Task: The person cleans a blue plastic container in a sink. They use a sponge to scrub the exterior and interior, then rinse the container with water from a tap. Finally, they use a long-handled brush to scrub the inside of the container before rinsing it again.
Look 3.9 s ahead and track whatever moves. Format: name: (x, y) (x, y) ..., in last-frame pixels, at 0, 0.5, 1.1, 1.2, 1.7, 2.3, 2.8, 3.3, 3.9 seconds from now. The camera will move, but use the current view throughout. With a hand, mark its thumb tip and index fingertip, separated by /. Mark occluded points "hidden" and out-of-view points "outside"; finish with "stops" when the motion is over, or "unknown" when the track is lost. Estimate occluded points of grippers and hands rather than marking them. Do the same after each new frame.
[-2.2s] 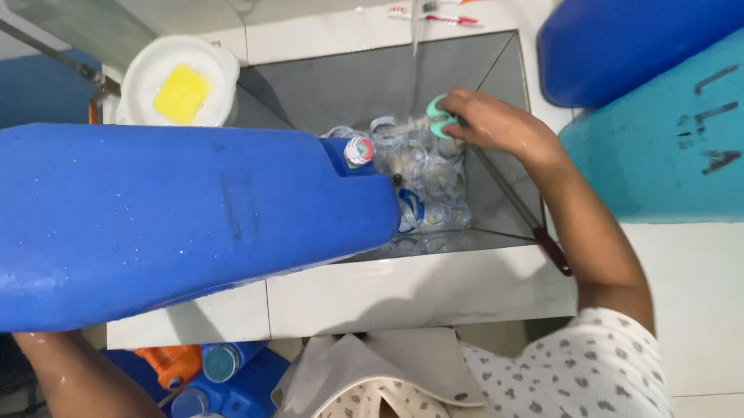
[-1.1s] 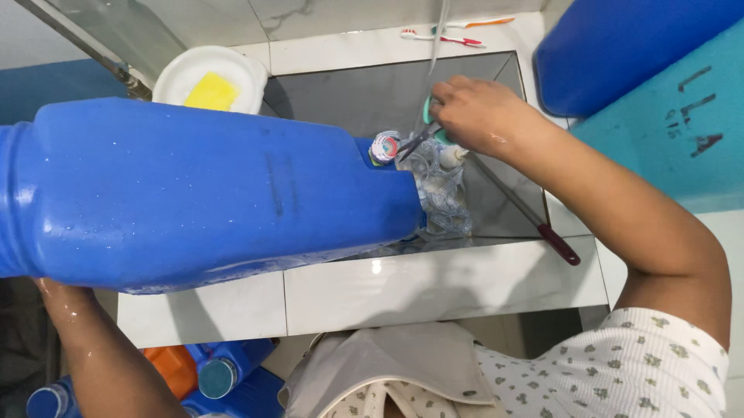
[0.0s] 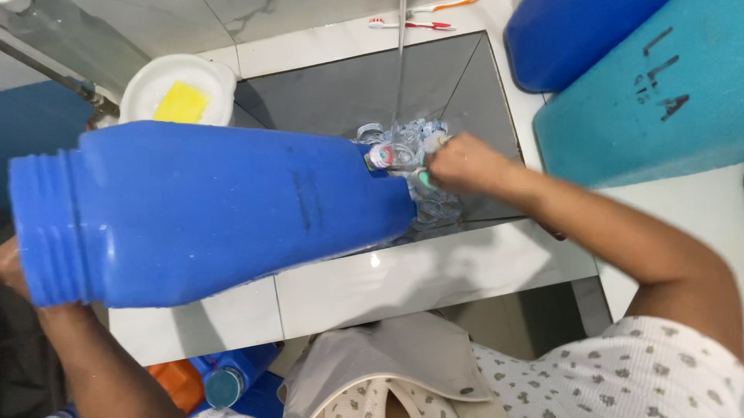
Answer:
blue plastic water container: (221, 209) (211, 213) (290, 211) (299, 222) (327, 204) (288, 209) (308, 164) (376, 154) (403, 153)
green-handled scissors: (415, 173) (413, 160) (419, 134) (422, 126) (407, 109) (415, 102) (353, 17) stops
left hand: (84, 225)/(70, 229) (85, 220)/(71, 223) (225, 242)/(216, 233) (261, 243)/(251, 243) (283, 248)/(273, 247) (271, 213)/(260, 218) (297, 168)/(286, 169) (384, 173)/(377, 164) (410, 160)/(410, 159)
right hand: (431, 179)/(438, 168) (427, 177)/(436, 161) (414, 146)/(414, 141) (410, 131)/(410, 139) (406, 129)/(407, 126) (421, 118)/(428, 114) (362, 19)/(359, 19) (449, 140)/(443, 140) (438, 133)/(423, 126)

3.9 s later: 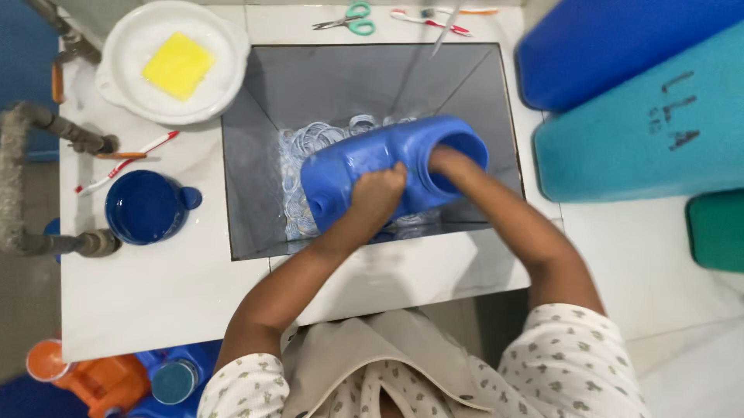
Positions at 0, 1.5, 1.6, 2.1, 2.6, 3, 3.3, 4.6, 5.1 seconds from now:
blue plastic water container: (389, 172) (392, 141) (392, 147) (391, 147) (370, 140) (369, 141) (365, 139) (388, 155) (399, 146)
long-handled brush: hidden hidden (545, 131) (471, 177) (423, 188) (433, 189) (438, 171) (457, 182) (551, 189)
left hand: (396, 180)/(395, 178) (397, 124)/(398, 120) (396, 134)/(396, 130) (385, 150)/(387, 142) (354, 152)/(358, 139) (355, 153)/(358, 139) (351, 144)/(353, 132) (385, 149)/(382, 138) (403, 127)/(402, 122)

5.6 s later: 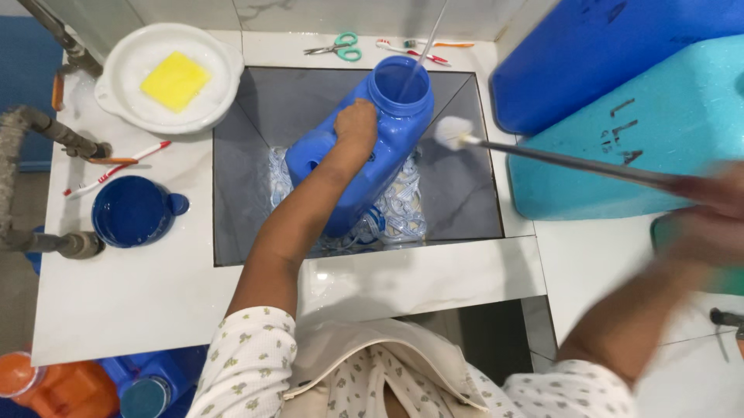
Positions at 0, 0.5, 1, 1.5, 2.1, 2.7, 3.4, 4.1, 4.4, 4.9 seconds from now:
blue plastic water container: (360, 145) (348, 146) (359, 141) (367, 128) (318, 80) (401, 96) (437, 85) (435, 77) (428, 85) (415, 76)
long-handled brush: (587, 166) (449, 212) stops
left hand: (365, 114)/(362, 111) (353, 109)/(349, 107) (371, 117)/(357, 101) (388, 96)/(381, 103) (192, 148)/(227, 149) (260, 31)/outside (60, 116)/(36, 107) (81, 141)/(75, 137) (78, 151)/(72, 149) (83, 147)/(73, 140)
right hand: (662, 156)/(639, 159) (433, 90)/(423, 91) (416, 47)/(404, 50) (392, 99)/(388, 60) outside (348, 155)/(364, 143) (340, 160)/(352, 147) (337, 159)/(347, 145) (337, 155)/(345, 141) (336, 152)/(343, 138)

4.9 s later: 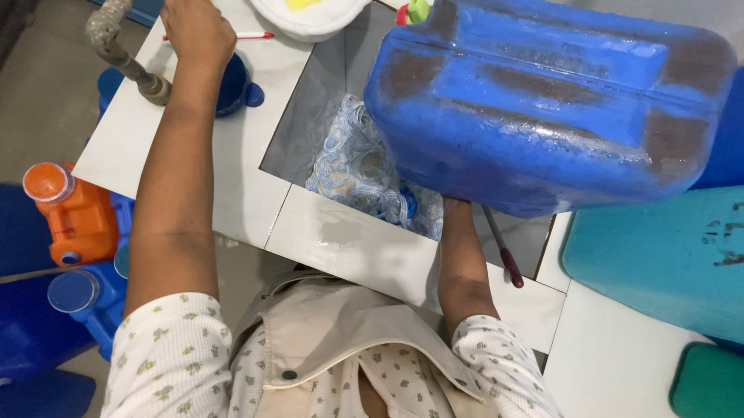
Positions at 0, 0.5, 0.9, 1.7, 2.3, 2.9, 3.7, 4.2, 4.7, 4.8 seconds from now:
blue plastic water container: (546, 107) (542, 114) (540, 113) (536, 115) (547, 110) (580, 112) (488, 180) (508, 177) (511, 177) (515, 177)
small blue screw cap: (253, 94) (253, 94) (253, 94) (253, 94) (253, 94) (253, 94) (399, 67) (535, 104) (506, 92) (473, 94)
left hand: (213, 20)/(208, 9) (211, 27)/(213, 20) (209, 29)/(209, 19) (223, 40)/(206, 4) (261, 36)/(231, 9) (394, 96)/(400, 72) (397, 80)/(406, 66) (529, 103)/(536, 97) (508, 96)/(502, 99) (474, 105)/(474, 101)
right hand: (432, 140)/(442, 130) (433, 142)/(443, 131) (434, 142)/(442, 130) (434, 141)/(442, 127) (441, 144)/(448, 128) (448, 144)/(454, 122) (528, 175)/(538, 163) (484, 177)/(494, 159) (497, 171)/(508, 156) (501, 168)/(510, 154)

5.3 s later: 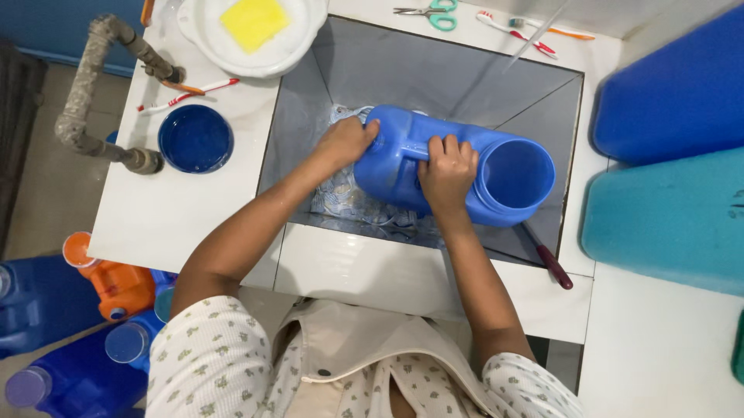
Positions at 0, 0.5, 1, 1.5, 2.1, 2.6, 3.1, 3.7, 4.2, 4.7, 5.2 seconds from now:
blue plastic water container: (448, 166) (448, 169) (444, 169) (447, 168) (448, 171) (459, 172) (452, 170) (448, 168) (468, 168) (477, 162) (460, 187)
small blue screw cap: (371, 128) (365, 128) (369, 122) (367, 123) (371, 124) (382, 130) (382, 110) (383, 108) (415, 117) (424, 127) (414, 176)
left hand: (380, 125)/(358, 129) (368, 119)/(359, 139) (368, 115)/(357, 129) (362, 118)/(358, 121) (379, 148)/(374, 129) (398, 140)/(384, 137) (392, 104)/(379, 114) (396, 97)/(383, 117) (427, 120)/(408, 113) (436, 127)/(420, 126) (357, 140)/(351, 131)
right hand: (428, 155)/(433, 150) (425, 160)/(432, 155) (422, 158)/(430, 154) (422, 156)/(430, 155) (424, 158)/(433, 155) (437, 161)/(446, 154) (426, 151)/(439, 149) (432, 154)/(443, 152) (465, 146)/(476, 145) (474, 149)/(485, 145) (462, 191)/(477, 180)

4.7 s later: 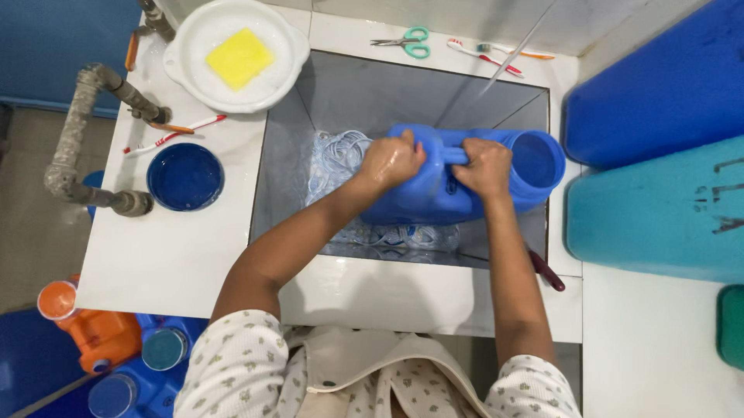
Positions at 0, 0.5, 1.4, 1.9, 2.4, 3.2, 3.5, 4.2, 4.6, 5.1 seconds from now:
blue plastic water container: (459, 174) (445, 198) (443, 214) (443, 214) (443, 214) (435, 209) (412, 193) (372, 199) (378, 201) (382, 199)
small blue screw cap: (409, 144) (404, 189) (394, 216) (394, 216) (394, 216) (369, 192) (331, 173) (290, 174) (296, 177) (298, 179)
large dark blue lid: (185, 176) (185, 176) (451, 129) (441, 121) (458, 82) (484, 63) (466, 83) (479, 92) (468, 76) (470, 131)
left hand: (420, 144)/(405, 143) (348, 158)/(341, 150) (449, 101)/(455, 108) (443, 96)/(443, 102) (455, 110)/(458, 98) (442, 208)/(446, 200) (400, 194)/(400, 179) (354, 203)/(352, 190) (359, 205)/(358, 190) (365, 198)/(362, 186)
right hand: (457, 161)/(466, 157) (449, 201)/(461, 190) (479, 63)/(469, 78) (479, 65)/(471, 72) (480, 77)/(471, 64) (464, 115)/(450, 99) (467, 122)/(457, 106) (460, 137)/(452, 125) (453, 106)/(454, 92) (478, 108)/(479, 99)

